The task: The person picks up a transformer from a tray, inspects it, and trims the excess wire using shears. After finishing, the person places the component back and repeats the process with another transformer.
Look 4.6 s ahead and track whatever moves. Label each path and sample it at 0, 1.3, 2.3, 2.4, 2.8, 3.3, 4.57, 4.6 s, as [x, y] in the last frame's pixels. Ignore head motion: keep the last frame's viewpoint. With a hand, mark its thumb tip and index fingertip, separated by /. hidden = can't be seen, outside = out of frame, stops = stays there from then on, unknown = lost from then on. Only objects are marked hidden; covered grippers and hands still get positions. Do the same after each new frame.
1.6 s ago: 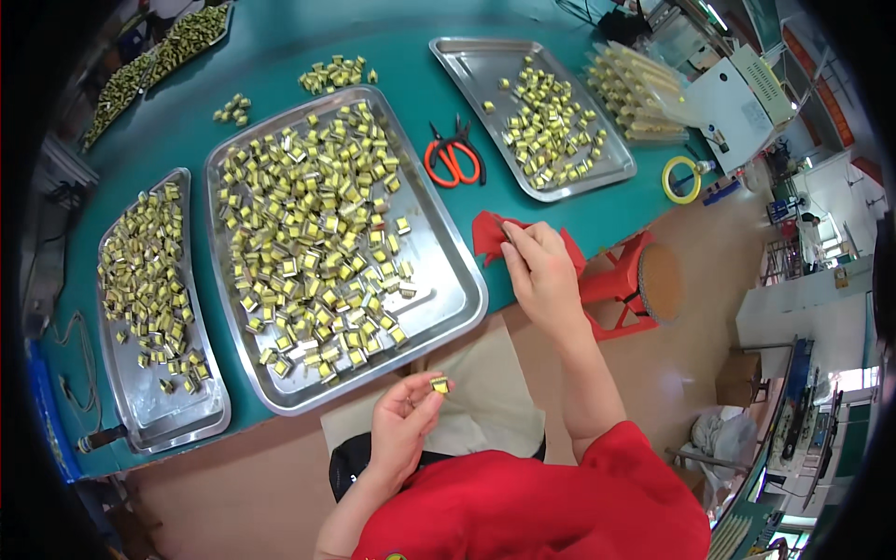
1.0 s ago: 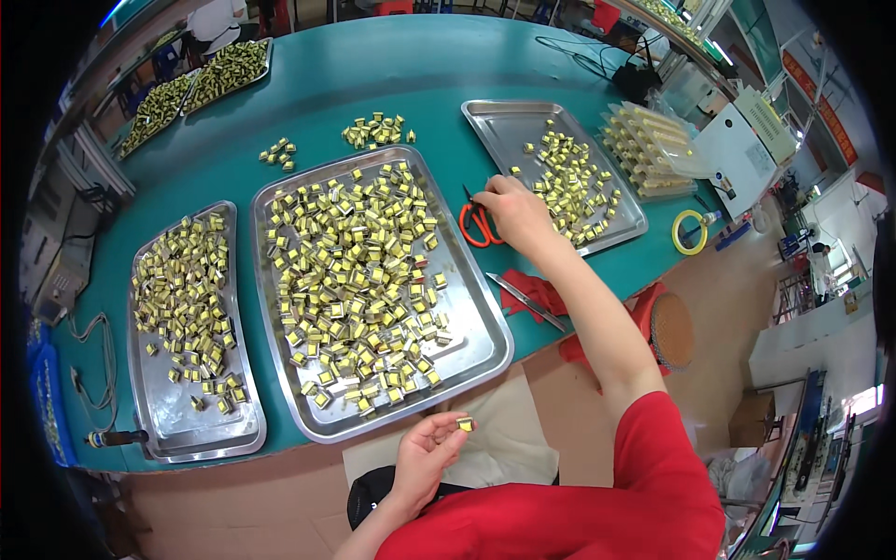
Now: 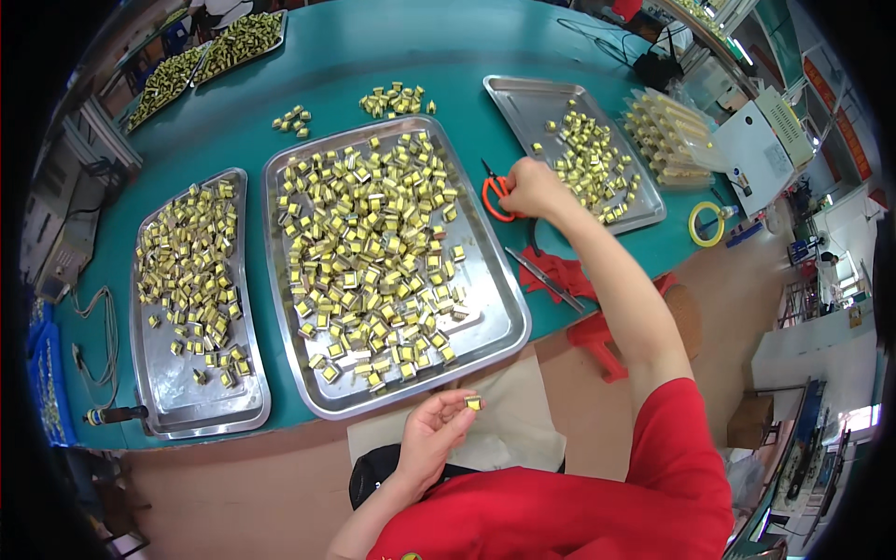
small yellow transformer: [473, 403] [513, 392] stops
orange-handled shears: [496, 193] [552, 385] [547, 386] stops
left hand: [468, 413]/[473, 395] [506, 402]/[508, 380] unknown
right hand: [506, 201]/[516, 192] [552, 402]/[570, 378] [549, 398]/[564, 379] [551, 398]/[565, 378] [549, 399]/[572, 369] [545, 402]/[569, 372] [551, 391]/[566, 371] [551, 390]/[566, 371]

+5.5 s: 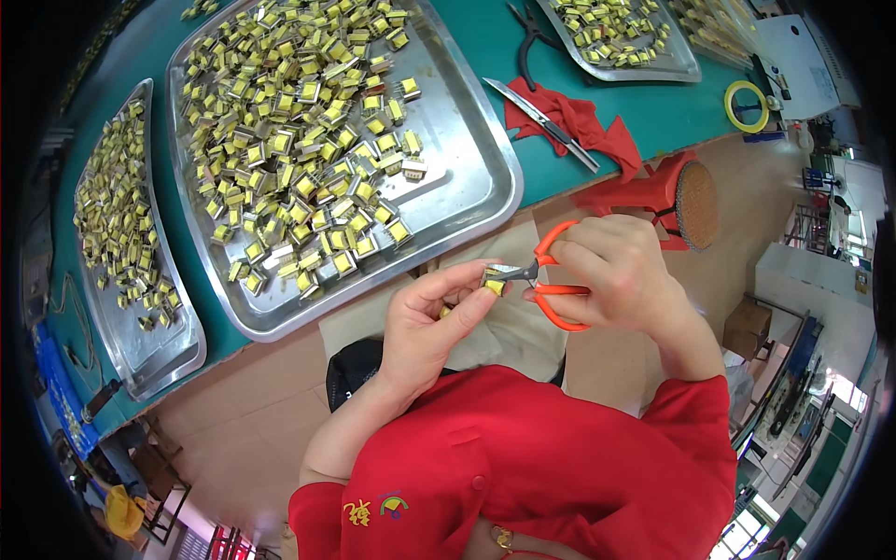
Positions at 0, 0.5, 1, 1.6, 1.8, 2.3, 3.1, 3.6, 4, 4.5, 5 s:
right hand: [549, 287]/[572, 260] [545, 292]/[571, 264] [546, 282]/[579, 256] [544, 303]/[568, 267] [543, 305]/[568, 266] [542, 310]/[568, 273] [542, 309]/[567, 274] [543, 309]/[573, 275] [543, 310]/[571, 275] [542, 309]/[568, 275] [551, 294]/[584, 271]

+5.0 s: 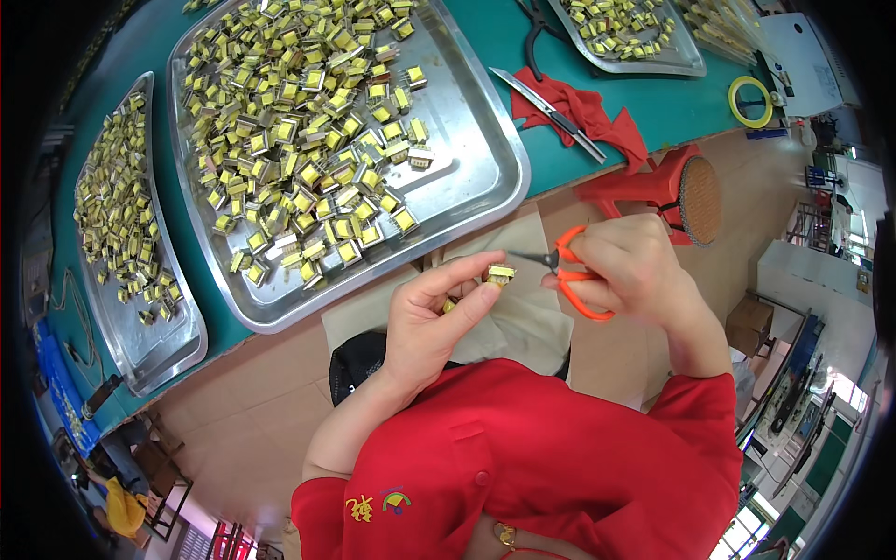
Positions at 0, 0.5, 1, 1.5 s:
small yellow transformer: [500, 274] [486, 261] [486, 276] [487, 265]
orange-handled shears: [563, 266] [604, 163] [508, 40] [501, 26]
left hand: [494, 294]/[498, 252] [476, 272]/[486, 244] [477, 287]/[486, 251] [481, 282]/[487, 243]
right hand: [558, 284]/[591, 261] [591, 170]/[604, 142] [515, 52]/[529, 36] [550, 97]/[556, 88]

